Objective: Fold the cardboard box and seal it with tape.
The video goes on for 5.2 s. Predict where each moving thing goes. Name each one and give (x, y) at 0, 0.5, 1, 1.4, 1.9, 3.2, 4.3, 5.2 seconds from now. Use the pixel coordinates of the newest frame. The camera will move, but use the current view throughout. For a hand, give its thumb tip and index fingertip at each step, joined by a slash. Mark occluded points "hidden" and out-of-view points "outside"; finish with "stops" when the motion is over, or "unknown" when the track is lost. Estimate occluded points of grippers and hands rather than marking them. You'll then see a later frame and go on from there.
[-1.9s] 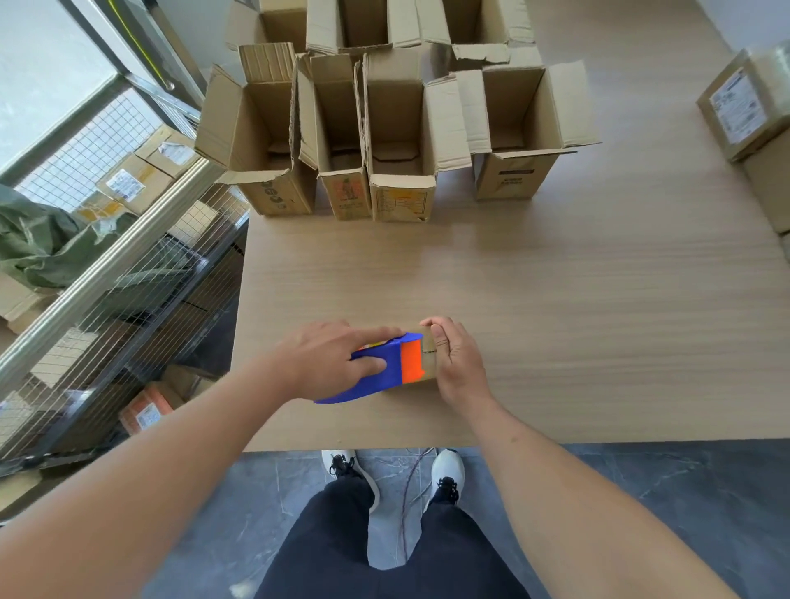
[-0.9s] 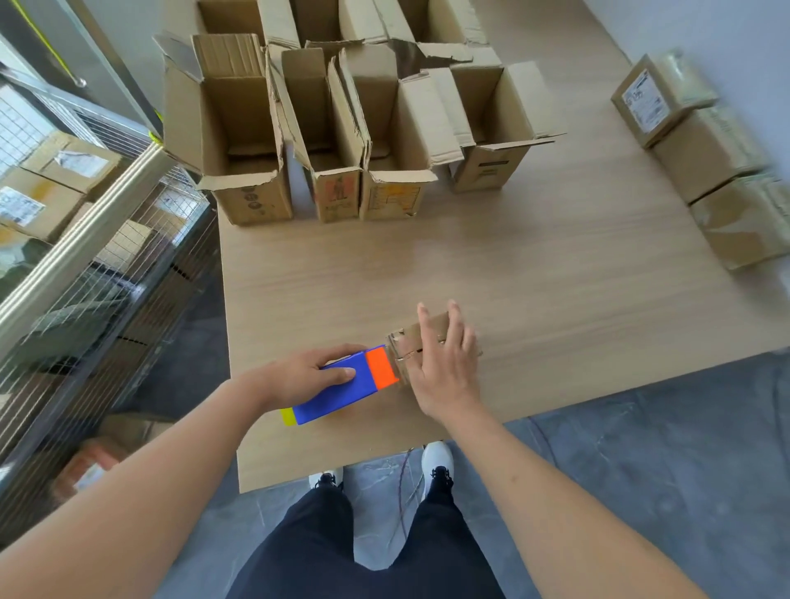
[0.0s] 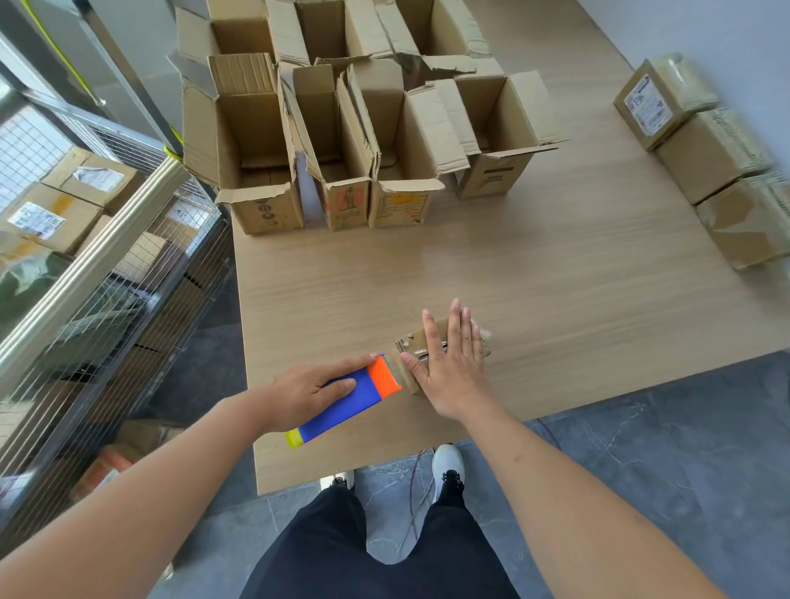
blue and orange tape dispenser: (344, 400) (334, 404) (322, 367) (331, 351) (352, 346) (395, 396) (367, 408) (345, 413)
small closed cardboard box: (430, 353) (432, 355) (423, 339) (414, 326) (411, 319) (411, 319) (411, 319) (397, 318)
left hand: (350, 381)/(374, 356) (357, 363)/(375, 354) (327, 365)/(342, 315) (325, 370)/(338, 303) (345, 371)/(359, 302) (388, 383)/(417, 337) (363, 386)/(381, 350) (344, 393)/(356, 356)
right hand: (406, 350)/(431, 309) (405, 355)/(424, 312) (413, 380)/(398, 333) (404, 373)/(402, 312) (401, 333)/(395, 326) (449, 330)/(448, 333) (455, 329)/(442, 324) (398, 368)/(381, 329)

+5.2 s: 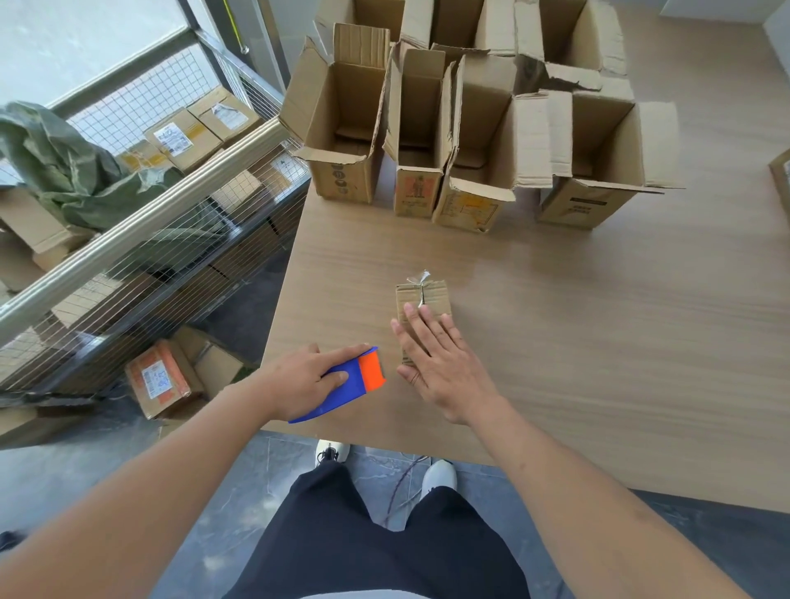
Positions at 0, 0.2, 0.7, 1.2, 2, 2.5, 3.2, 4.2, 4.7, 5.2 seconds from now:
blue and orange tape dispenser: (337, 384) (348, 382) (330, 368) (343, 356) (319, 330) (333, 331) (342, 357) (314, 369) (328, 357) (345, 356)
left hand: (344, 366)/(367, 336) (361, 359)/(379, 334) (346, 342)/(360, 321) (345, 337)/(361, 301) (318, 319)/(339, 282) (317, 342)/(352, 297) (328, 368)/(373, 332) (322, 349)/(356, 324) (339, 334)/(366, 311) (355, 332)/(381, 310)
right hand: (403, 363)/(401, 320) (403, 362)/(400, 321) (401, 358)/(400, 315) (401, 355)/(404, 314) (415, 348)/(399, 301) (376, 311)/(371, 314) (414, 320)/(391, 333) (474, 350)/(470, 353) (465, 339)/(460, 343) (451, 333)/(451, 311)

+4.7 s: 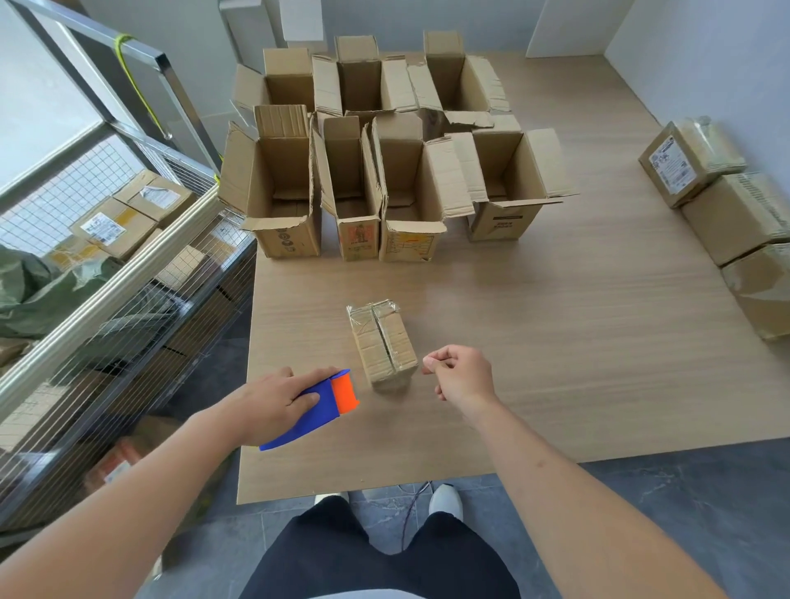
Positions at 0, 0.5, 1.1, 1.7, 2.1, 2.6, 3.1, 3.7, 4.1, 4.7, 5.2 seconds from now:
blue and orange tape dispenser: (310, 410) (325, 406) (315, 421) (297, 406) (299, 388) (306, 391) (287, 400) stops
left hand: (316, 385)/(337, 358) (330, 380)/(351, 353) (314, 400)/(334, 369) (305, 374)/(319, 362) (325, 398)/(327, 352) (311, 394)/(312, 360) (370, 385)/(369, 360) (368, 396)/(368, 368) (368, 396)/(370, 366) (388, 400)/(384, 366) (374, 394)/(387, 359)
right hand: (433, 361)/(429, 366) (419, 358)/(415, 338) (369, 382)/(365, 340) (369, 379)/(360, 339) (369, 370)/(361, 341) (362, 396)/(361, 340) (391, 403)/(386, 339) (399, 382)/(400, 368) (414, 384)/(407, 364) (418, 380)/(425, 349) (407, 380)/(422, 340)

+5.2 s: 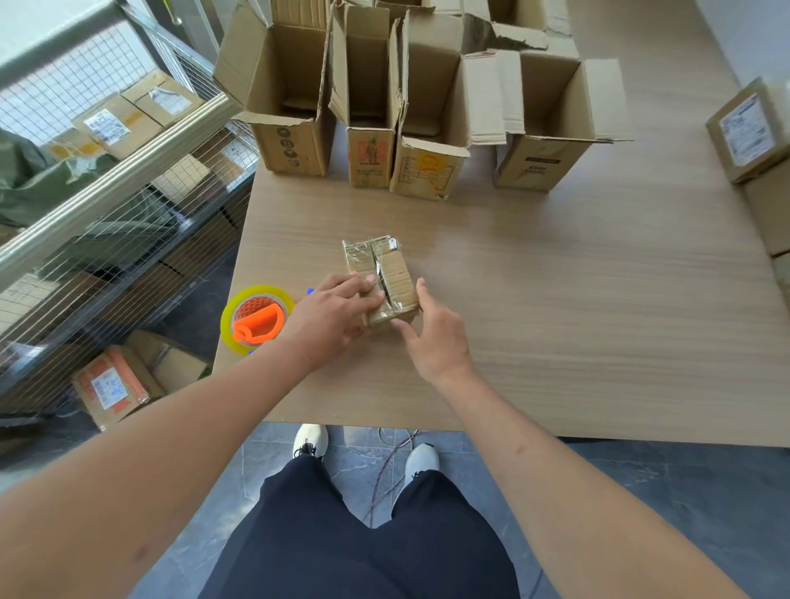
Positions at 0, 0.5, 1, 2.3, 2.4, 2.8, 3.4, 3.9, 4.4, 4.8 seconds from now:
small closed cardboard box: (381, 280) (378, 284) (390, 287) (417, 291) (413, 290) (415, 289) (406, 291) (401, 292) stops
left hand: (360, 327)/(379, 293) (329, 321)/(370, 289) (351, 312)/(389, 273) (379, 329)/(392, 310) (379, 331)/(392, 312) (380, 327)/(395, 312) (373, 328)/(394, 310) (387, 347)/(393, 325) (379, 327)/(395, 315) (365, 322)/(398, 311)
right hand: (398, 318)/(422, 279) (363, 327)/(410, 273) (390, 343)/(423, 271) (395, 324)/(413, 275) (396, 322)/(414, 274) (396, 331)/(413, 280) (404, 335)/(418, 284) (435, 327)/(438, 301) (387, 346)/(437, 290) (389, 337)/(439, 291)

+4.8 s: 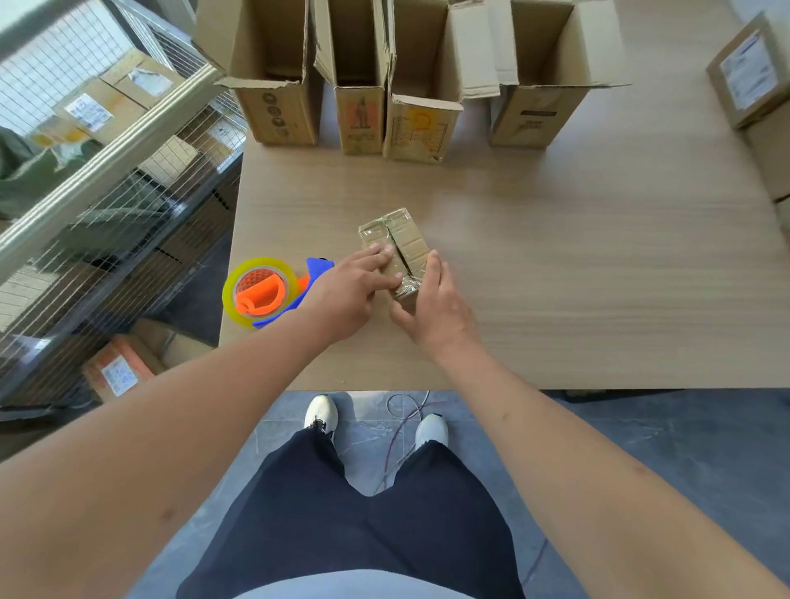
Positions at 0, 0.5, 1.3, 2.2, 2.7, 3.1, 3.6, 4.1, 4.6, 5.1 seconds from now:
small closed cardboard box: (397, 254) (396, 250) (407, 202) (641, 128) outside outside outside outside (723, 91) (691, 85)
left hand: (365, 286)/(398, 274) (352, 281)/(390, 254) (316, 200)/(320, 149) (610, 2)/outside outside outside outside outside outside/(774, 21) (720, 50)/(708, 36)
right hand: (390, 301)/(438, 252) (376, 285)/(427, 264) (354, 212)/(394, 146) (669, 99)/outside outside outside outside outside outside (730, 56)/(761, 31)

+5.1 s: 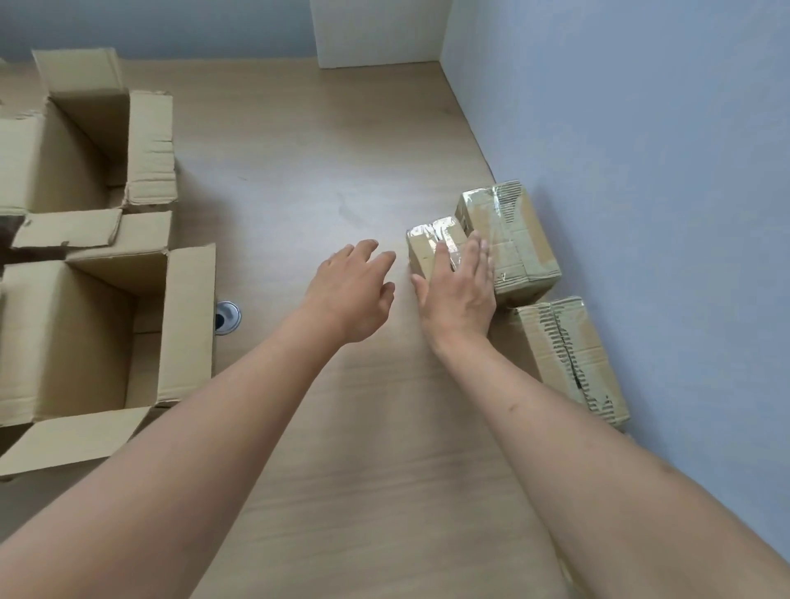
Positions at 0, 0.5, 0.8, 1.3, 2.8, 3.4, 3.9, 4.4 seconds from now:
small closed cardboard box: (441, 256) (438, 261) (438, 267) (438, 274) stops
open cardboard box with black print: (105, 340) (105, 340) (105, 340) (105, 340) (118, 340) (90, 524) outside outside
left hand: (388, 282)/(385, 253) (373, 299)/(374, 267) (355, 322)/(356, 277) (201, 510)/(201, 428) outside outside outside outside
right hand: (417, 274)/(451, 240) (410, 286)/(442, 248) (406, 308)/(435, 277) (247, 489)/(299, 423) (42, 502)/(38, 477) outside outside outside

